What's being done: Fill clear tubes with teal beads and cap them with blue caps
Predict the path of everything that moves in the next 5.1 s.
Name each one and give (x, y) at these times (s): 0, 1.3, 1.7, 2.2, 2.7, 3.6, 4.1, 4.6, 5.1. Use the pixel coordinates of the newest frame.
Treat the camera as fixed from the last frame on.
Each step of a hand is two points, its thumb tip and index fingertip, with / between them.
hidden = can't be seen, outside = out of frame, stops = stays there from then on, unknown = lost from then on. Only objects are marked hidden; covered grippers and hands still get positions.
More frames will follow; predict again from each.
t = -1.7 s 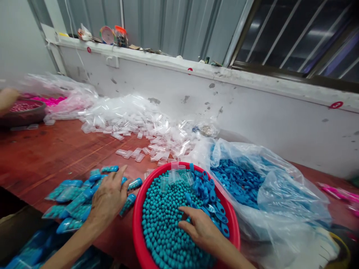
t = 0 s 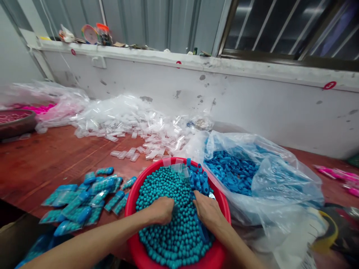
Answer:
clear plastic tube: hidden (182, 207) (183, 199) (180, 205) (178, 204) (177, 207) (177, 208) stops
blue cap: (194, 197) (204, 188) (194, 188) (192, 195) (184, 196) (181, 198) (180, 198) (181, 198) (178, 201)
left hand: (170, 221)/(170, 215) (193, 204)/(190, 203) (187, 201)/(187, 201) (185, 203)/(183, 201) (182, 200)/(180, 200) (183, 205)/(183, 190) (183, 201)/(183, 194) (185, 204)/(185, 189) (184, 205)/(185, 203)
right hand: (196, 200)/(193, 199) (204, 188)/(199, 188) (200, 190)/(194, 185) (198, 197)/(191, 190) (192, 198)/(187, 196) (187, 200)/(181, 203) (191, 196)/(188, 184) (174, 228)/(180, 189) (171, 227)/(176, 194)

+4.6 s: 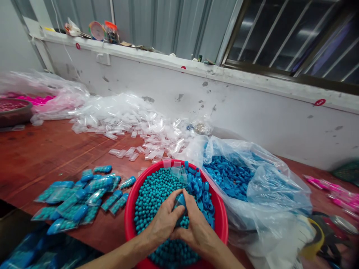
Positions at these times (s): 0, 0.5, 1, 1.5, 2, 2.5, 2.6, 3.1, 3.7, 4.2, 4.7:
clear plastic tube: (179, 210) (178, 212) (140, 206) (99, 199) stops
blue cap: (181, 200) (178, 202) (144, 197) (109, 191) stops
clear plastic tube: hidden hidden hidden (182, 177) (172, 196) (176, 210) (177, 213) (177, 211) (182, 213) (179, 219) (178, 220)
blue cap: hidden hidden hidden (190, 209) (189, 208) (191, 207) (192, 207) (194, 206) (190, 200) (182, 208) (181, 213)
left hand: (186, 206)/(186, 191) (185, 207)/(186, 205) (116, 177)/(116, 168) (178, 182)/(182, 177) (168, 202)/(169, 200) (190, 208)/(191, 209) (190, 209)/(189, 211) (186, 208)/(180, 210) (184, 209)/(185, 210) (185, 218)/(184, 201) (183, 215)/(185, 210)
right hand: (174, 229)/(181, 191) (171, 228)/(177, 196) (191, 214)/(189, 215) (195, 209)/(193, 207) (197, 216)/(193, 222) (196, 209)/(193, 212) (196, 210)/(192, 211) (197, 209)/(197, 208) (194, 207)/(189, 196) (189, 211)/(180, 212) (187, 218)/(184, 229)

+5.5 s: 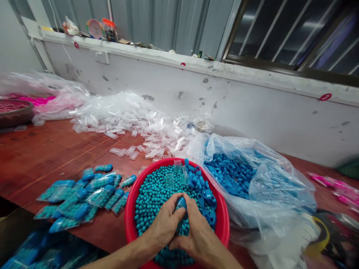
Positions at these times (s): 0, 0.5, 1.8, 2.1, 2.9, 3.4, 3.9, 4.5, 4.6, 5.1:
clear plastic tube: hidden hidden hidden (167, 199) (170, 208) (169, 210) (167, 213) (173, 211) (173, 211) (172, 215)
blue cap: hidden hidden hidden hidden hidden hidden (184, 204) (180, 205) (181, 208) (176, 209)
left hand: (186, 209)/(189, 198) (188, 214)/(189, 211) (139, 188)/(143, 180) (151, 197)/(158, 189) (163, 208)/(171, 199) (175, 198)/(175, 203) (176, 204)/(174, 205) (177, 214)/(180, 203) (177, 217)/(181, 202) (178, 213)/(181, 207)
right hand: (172, 243)/(182, 196) (178, 239)/(181, 203) (170, 189)/(166, 188) (173, 215)/(164, 202) (175, 215)/(171, 209) (192, 199)/(188, 198) (189, 214)/(187, 213) (184, 204)/(186, 220) (185, 208)/(189, 225) (180, 209)/(184, 225)

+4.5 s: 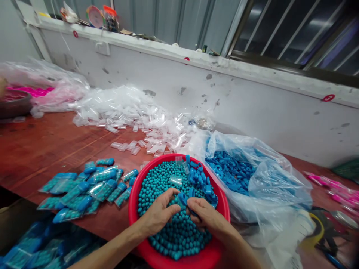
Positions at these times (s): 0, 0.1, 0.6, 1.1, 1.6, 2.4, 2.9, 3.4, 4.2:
clear plastic tube: (176, 204) (176, 204) (175, 209) (173, 204) (174, 202) (171, 204) (108, 173) hidden hidden
blue cap: (183, 199) (183, 201) (179, 203) (176, 195) (176, 194) (171, 196) (117, 171) hidden hidden
clear plastic tube: (176, 181) (176, 181) (176, 181) (176, 181) (176, 181) (176, 181) (175, 180) (170, 189) (171, 211)
left hand: (180, 207)/(182, 197) (180, 210)/(184, 196) (180, 206)/(184, 201) (178, 197)/(179, 191) (178, 200)/(179, 189) (176, 198)/(178, 200) (119, 162)/(116, 152) (163, 190)/(168, 181) (161, 194)/(167, 193)
right hand: (187, 198)/(188, 213) (188, 202)/(191, 218) (183, 203)/(186, 218) (184, 193)/(185, 204) (180, 200)/(180, 198) (162, 223)/(170, 190) (177, 180)/(174, 173) (175, 188)/(170, 182) (176, 223)/(168, 217)

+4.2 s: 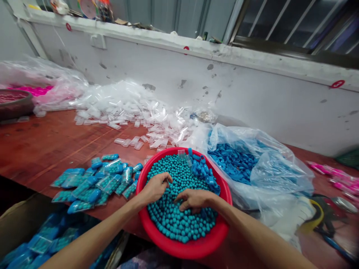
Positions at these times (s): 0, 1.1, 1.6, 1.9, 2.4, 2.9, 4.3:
clear plastic tube: (176, 201) (182, 200) (176, 186) (175, 189) (180, 195) (181, 194) (178, 192)
blue cap: hidden hidden hidden (192, 192) (188, 187) (187, 185) (183, 184)
left hand: (166, 185)/(172, 185) (189, 194)/(187, 196) (180, 179)/(178, 180) (182, 185)/(178, 184) (189, 188)/(185, 188) (186, 191)/(184, 189) (182, 192)/(183, 179)
right hand: (181, 211)/(174, 207) (186, 204)/(183, 192) (203, 184)/(205, 190) (192, 194)/(192, 192) (192, 178)/(186, 182) (193, 190)/(185, 182) (188, 187)/(183, 182)

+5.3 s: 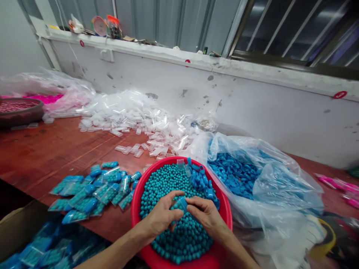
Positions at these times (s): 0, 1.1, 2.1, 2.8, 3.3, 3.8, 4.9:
clear plastic tube: (177, 210) (178, 208) (182, 215) (151, 194) hidden hidden hidden
blue cap: (181, 203) (178, 199) (183, 203) (156, 186) hidden hidden hidden
clear plastic tube: hidden hidden hidden hidden (185, 169) (179, 197) (197, 209)
clear plastic tube: hidden hidden hidden hidden hidden (174, 197) (157, 189)
left hand: (182, 214)/(185, 195) (185, 203)/(186, 195) (187, 207)/(186, 201) (156, 188)/(158, 181) (154, 180)/(158, 170) (173, 197)/(175, 196) (162, 191)/(164, 186)
right hand: (187, 206)/(180, 203) (172, 234)/(177, 192) (176, 226)/(180, 196) (174, 204)/(177, 178) (190, 175)/(187, 173) (183, 197)/(179, 197) (196, 208)/(194, 212)

